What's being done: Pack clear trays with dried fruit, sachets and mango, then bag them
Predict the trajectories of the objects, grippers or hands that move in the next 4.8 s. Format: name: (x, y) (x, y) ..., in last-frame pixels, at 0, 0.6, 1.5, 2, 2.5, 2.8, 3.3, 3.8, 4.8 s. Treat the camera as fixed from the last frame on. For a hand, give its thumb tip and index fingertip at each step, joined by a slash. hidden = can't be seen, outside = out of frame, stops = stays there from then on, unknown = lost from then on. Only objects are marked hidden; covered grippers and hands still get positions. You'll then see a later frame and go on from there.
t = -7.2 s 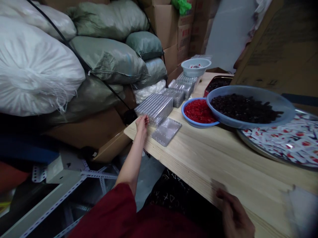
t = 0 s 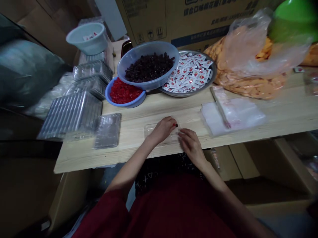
red dried fruit piece: hidden hidden hidden (175, 121) (170, 128) stops
left hand: (175, 126)/(177, 127) (127, 93)/(124, 89) (145, 73)/(143, 73) (173, 121)/(176, 120) (132, 94)/(130, 94) (133, 96)/(127, 94) (132, 96)/(130, 93) (132, 98)/(134, 94) (174, 137)/(174, 137)

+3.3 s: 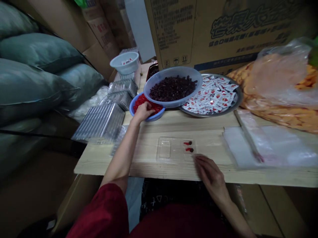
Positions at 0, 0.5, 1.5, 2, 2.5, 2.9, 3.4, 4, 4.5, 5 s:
white sachet with red print: hidden hidden hidden hidden hidden (230, 112) (177, 155) (172, 155) (177, 157) (176, 158)
left hand: (153, 110)/(152, 108) (153, 112)/(155, 109) (191, 159)/(191, 159) (182, 134)/(185, 132) (180, 139)/(182, 138) (209, 107)/(213, 105) (204, 111)/(207, 110) (211, 102)/(213, 101) (170, 142)/(172, 142) (174, 140)/(178, 140)
right hand: (200, 166)/(195, 160) (200, 166)/(195, 159) (200, 166)/(193, 159) (209, 109)/(203, 103) (207, 99)/(207, 99) (227, 116)/(232, 116) (180, 155)/(177, 154) (173, 158)/(173, 154) (180, 160)/(175, 155) (181, 161)/(176, 158)

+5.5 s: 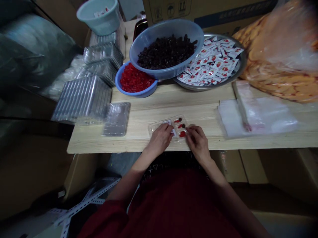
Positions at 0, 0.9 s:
left hand: (172, 134)/(175, 131) (171, 136)/(167, 134)
right hand: (189, 135)/(185, 129) (183, 141)/(183, 131)

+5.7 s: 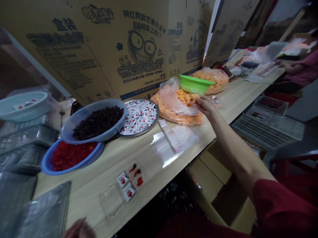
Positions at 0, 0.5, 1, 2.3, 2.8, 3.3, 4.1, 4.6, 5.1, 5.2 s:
orange mango piece: hidden hidden (192, 94) (110, 192) (106, 190) stops
orange mango piece: hidden hidden (195, 96) (120, 191) (105, 205) (109, 197) (107, 200) stops
right hand: (194, 99)/(199, 98) (184, 100)/(183, 99) (192, 96)/(194, 95) (121, 194)/(123, 179) (112, 200)/(108, 192) (113, 183)/(106, 182) (146, 168)/(147, 167) (146, 170)/(148, 169) stops

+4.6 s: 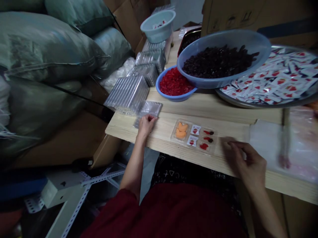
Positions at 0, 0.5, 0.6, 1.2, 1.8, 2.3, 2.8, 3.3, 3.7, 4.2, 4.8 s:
clear plastic compartment tray: (195, 136) (195, 136) (195, 136) (195, 136) (195, 136) (195, 136) (192, 130) (197, 138) (206, 151) (198, 146) (219, 137)
clear plastic lid: (149, 114) (149, 114) (149, 114) (149, 114) (192, 133) (197, 135) (192, 130) (197, 137) (206, 151) (198, 145) (219, 136)
white sachet with red print: (192, 141) (192, 141) (192, 141) (192, 141) (192, 141) (192, 141) (190, 136) (194, 144) (206, 159) (200, 151) (223, 142)
white sachet with red print: (195, 130) (195, 130) (195, 130) (195, 130) (195, 130) (195, 130) (193, 125) (198, 132) (206, 144) (198, 139) (219, 129)
orange mango piece: (182, 128) (182, 128) (182, 128) (182, 128) (182, 128) (182, 128) (181, 123) (186, 130) (192, 146) (186, 144) (206, 135)
orange mango piece: (181, 134) (181, 134) (181, 134) (181, 134) (181, 134) (181, 134) (179, 130) (183, 138) (193, 156) (188, 152) (208, 145)
clear plastic bag: hidden hidden hidden hidden hidden hidden hidden hidden (276, 142) (276, 142) (270, 143)
left hand: (155, 118)/(154, 120) (154, 117)/(155, 119) (154, 118)/(155, 119) (149, 116)/(150, 116) (180, 137)/(182, 141) (181, 128)/(178, 120) (174, 124)/(175, 120) (184, 127)/(179, 126) (196, 147)/(195, 143) (191, 143)/(189, 141) (210, 135)/(206, 133)
right hand: (232, 146)/(230, 145) (232, 149)/(230, 147) (233, 150)/(230, 148) (231, 150)/(228, 147) (203, 137)/(207, 124) (220, 141)/(226, 131) (212, 131)/(212, 122) (217, 137)/(217, 130) (232, 148)/(232, 138) (253, 146)/(249, 146) (253, 147)/(253, 152)

